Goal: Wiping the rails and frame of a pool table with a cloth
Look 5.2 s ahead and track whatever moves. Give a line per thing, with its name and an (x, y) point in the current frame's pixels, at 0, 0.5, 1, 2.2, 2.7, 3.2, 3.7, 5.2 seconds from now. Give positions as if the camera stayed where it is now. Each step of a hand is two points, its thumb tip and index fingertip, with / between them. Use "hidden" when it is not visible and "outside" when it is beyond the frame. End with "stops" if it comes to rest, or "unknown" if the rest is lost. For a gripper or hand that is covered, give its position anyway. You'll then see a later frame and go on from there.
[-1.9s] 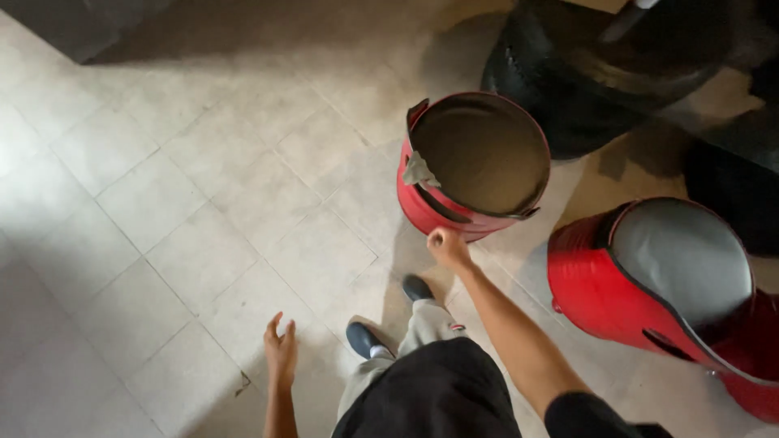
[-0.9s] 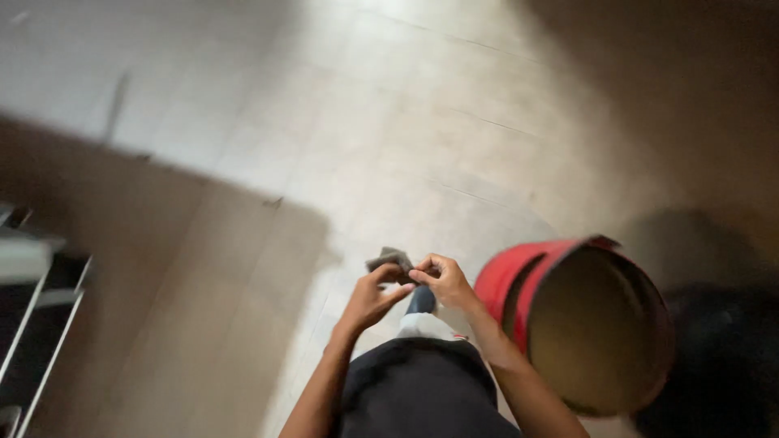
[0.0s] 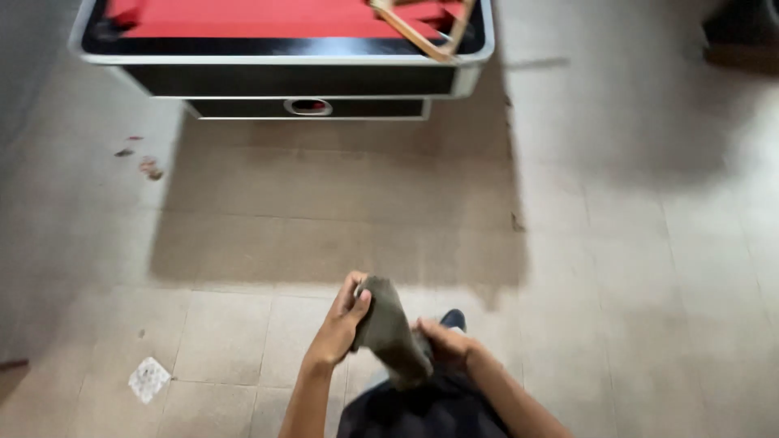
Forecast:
grey-green cloth: (391, 331) (341, 258) (332, 162) (394, 128) (444, 67) (468, 7) (423, 51) (454, 36)
wooden triangle ball rack: (428, 17) (428, 17) (428, 17) (428, 17) (441, 11) outside outside outside
left hand: (369, 288)/(370, 296) (275, 246)/(270, 232) (285, 146)/(297, 145) (384, 19)/(394, 8) (408, 17)/(410, 19) outside outside (253, 8)/(253, 6)
right hand: (420, 321)/(402, 337) (371, 214)/(372, 219) (319, 129)/(320, 132) (401, 86)/(397, 91) (444, 21)/(444, 32) outside (419, 7)/(418, 18) outside

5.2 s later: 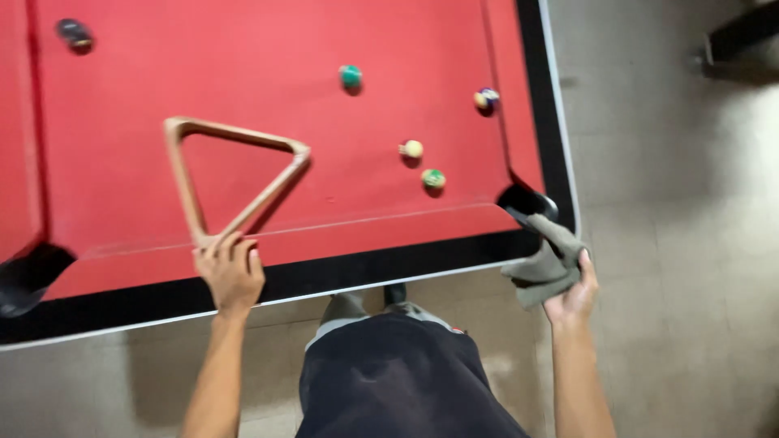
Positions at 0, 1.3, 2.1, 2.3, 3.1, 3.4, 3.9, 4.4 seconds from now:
grey-green cloth: (547, 259) (529, 239) (528, 238) (464, 252) (478, 250) (574, 225) (575, 226) (488, 245)
left hand: (253, 249)/(252, 244) (364, 256)/(345, 227) (348, 249)/(330, 222) (347, 249)/(330, 222) (358, 249)/(332, 224) (354, 253)/(331, 224) (353, 249)/(330, 222) (348, 246)/(330, 219)
right hand: (583, 248)/(565, 237) (519, 267)/(522, 263) (504, 243)/(509, 239) (441, 268)/(442, 262) (467, 278)/(458, 260) (571, 241)/(572, 228) (554, 245)/(567, 231) (467, 286)/(469, 270)

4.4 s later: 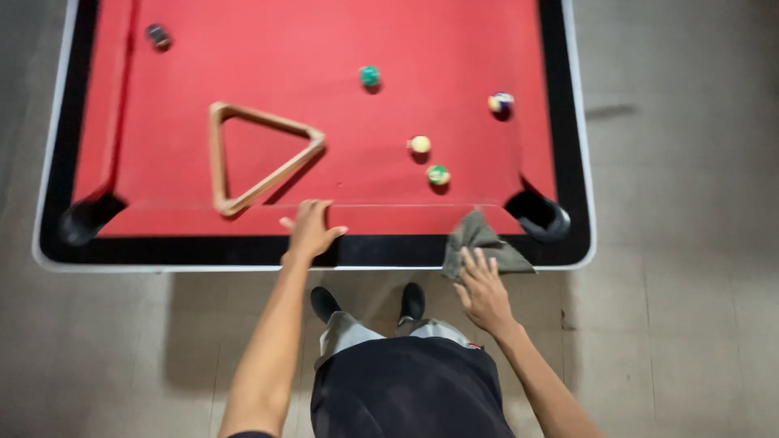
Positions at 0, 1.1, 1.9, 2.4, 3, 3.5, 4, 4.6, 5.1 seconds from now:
grey-green cloth: (481, 247) (418, 236) (204, 238) (347, 234) (392, 230) (387, 242) (363, 244) (405, 237) (501, 234)
left hand: (343, 228)/(330, 202) (263, 366)/(270, 369) (173, 317)/(171, 301) (353, 279)/(335, 241) (346, 236)/(351, 227) (297, 212)/(298, 195) (297, 215)/(298, 195) (303, 218)/(301, 197) (307, 218)/(306, 201)
right hand: (453, 285)/(458, 270) (397, 280)/(395, 258) (194, 280)/(181, 255) (357, 279)/(341, 251) (365, 275)/(367, 236) (364, 278)/(368, 257) (339, 285)/(345, 268) (377, 273)/(382, 251) (466, 251)/(475, 239)

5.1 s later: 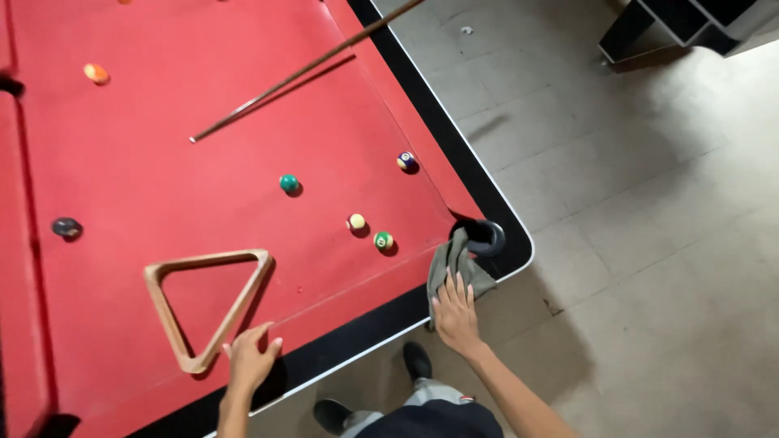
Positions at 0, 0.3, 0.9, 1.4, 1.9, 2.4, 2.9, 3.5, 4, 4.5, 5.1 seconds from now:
grey-green cloth: (455, 273) (490, 265) (493, 267) (520, 232) (444, 284) (436, 275) (340, 338) (311, 340) (269, 369) outside (154, 437)
left hand: (279, 340)/(272, 324) (280, 340)/(270, 323) (280, 338)/(270, 323) (281, 340)/(271, 327) (282, 341)/(271, 325) (278, 343)/(269, 326) (235, 366)/(234, 354) outside outside outside outside/(162, 436)
right hand: (435, 301)/(437, 287) (463, 284)/(472, 271) (475, 296)/(478, 280) (511, 257)/(510, 241) (428, 319)/(425, 307) (417, 305)/(421, 285) (323, 396)/(327, 382) (324, 376)/(302, 362) (271, 419)/(259, 405) outside outside

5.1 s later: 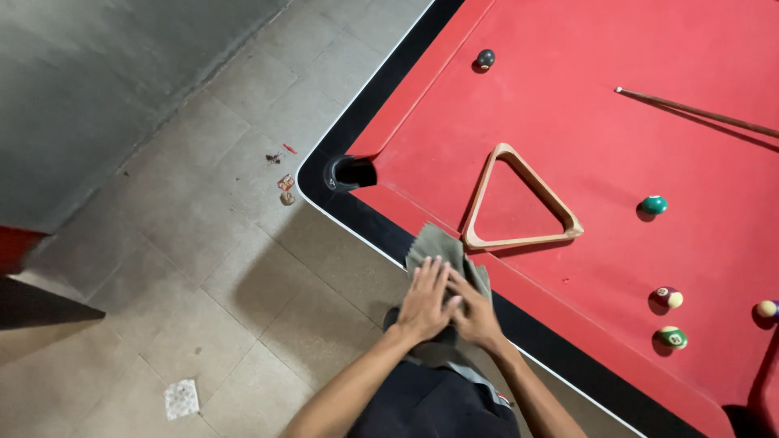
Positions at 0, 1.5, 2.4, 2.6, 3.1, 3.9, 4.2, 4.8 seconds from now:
grey-green cloth: (446, 262) (331, 167) (397, 198) (368, 195) (490, 285) (522, 306) (662, 396) (720, 432)
left hand: (459, 297)/(447, 266) (328, 164)/(314, 130) (362, 209)/(373, 204) (306, 149)/(313, 138) (371, 165)/(377, 155) (378, 169)/(374, 178) (426, 190)/(423, 191) (450, 205)/(438, 204)
right hand: (450, 300)/(441, 280) (438, 255)/(438, 248) (362, 214)/(376, 191) (339, 212)/(347, 186) (467, 298)/(482, 280) (501, 318)/(513, 299) (627, 384)/(660, 387) (688, 413)/(721, 419)

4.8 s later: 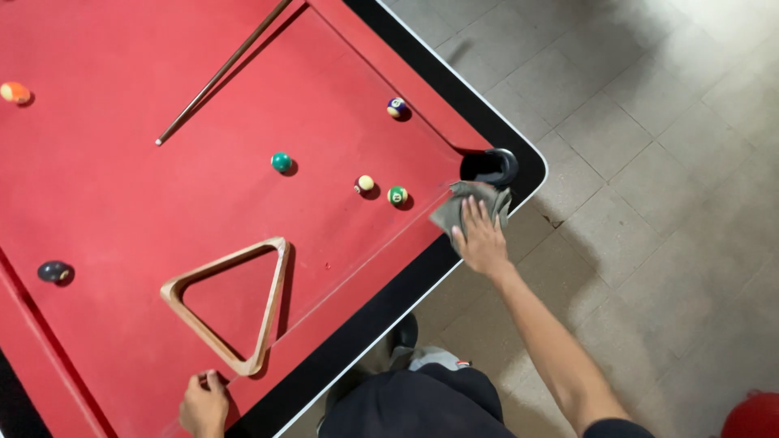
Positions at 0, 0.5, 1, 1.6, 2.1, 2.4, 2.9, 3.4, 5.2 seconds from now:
grey-green cloth: (472, 209) (424, 258) (476, 228) (536, 161) (535, 145) (521, 135) (453, 226) (466, 212) outside
left hand: (211, 371)/(210, 378) (292, 297)/(297, 287) (348, 272)/(346, 282) (336, 257)/(346, 281) (344, 250)/(355, 274) (342, 252)/(352, 274) (329, 259)/(342, 265) outside outside
right hand: (453, 228)/(465, 201) (402, 299)/(411, 262) (448, 241)/(495, 222) (537, 139)/(533, 160) (525, 183)/(527, 157) (521, 158)/(524, 134) (433, 273)/(422, 257) (451, 257)/(439, 232) outside

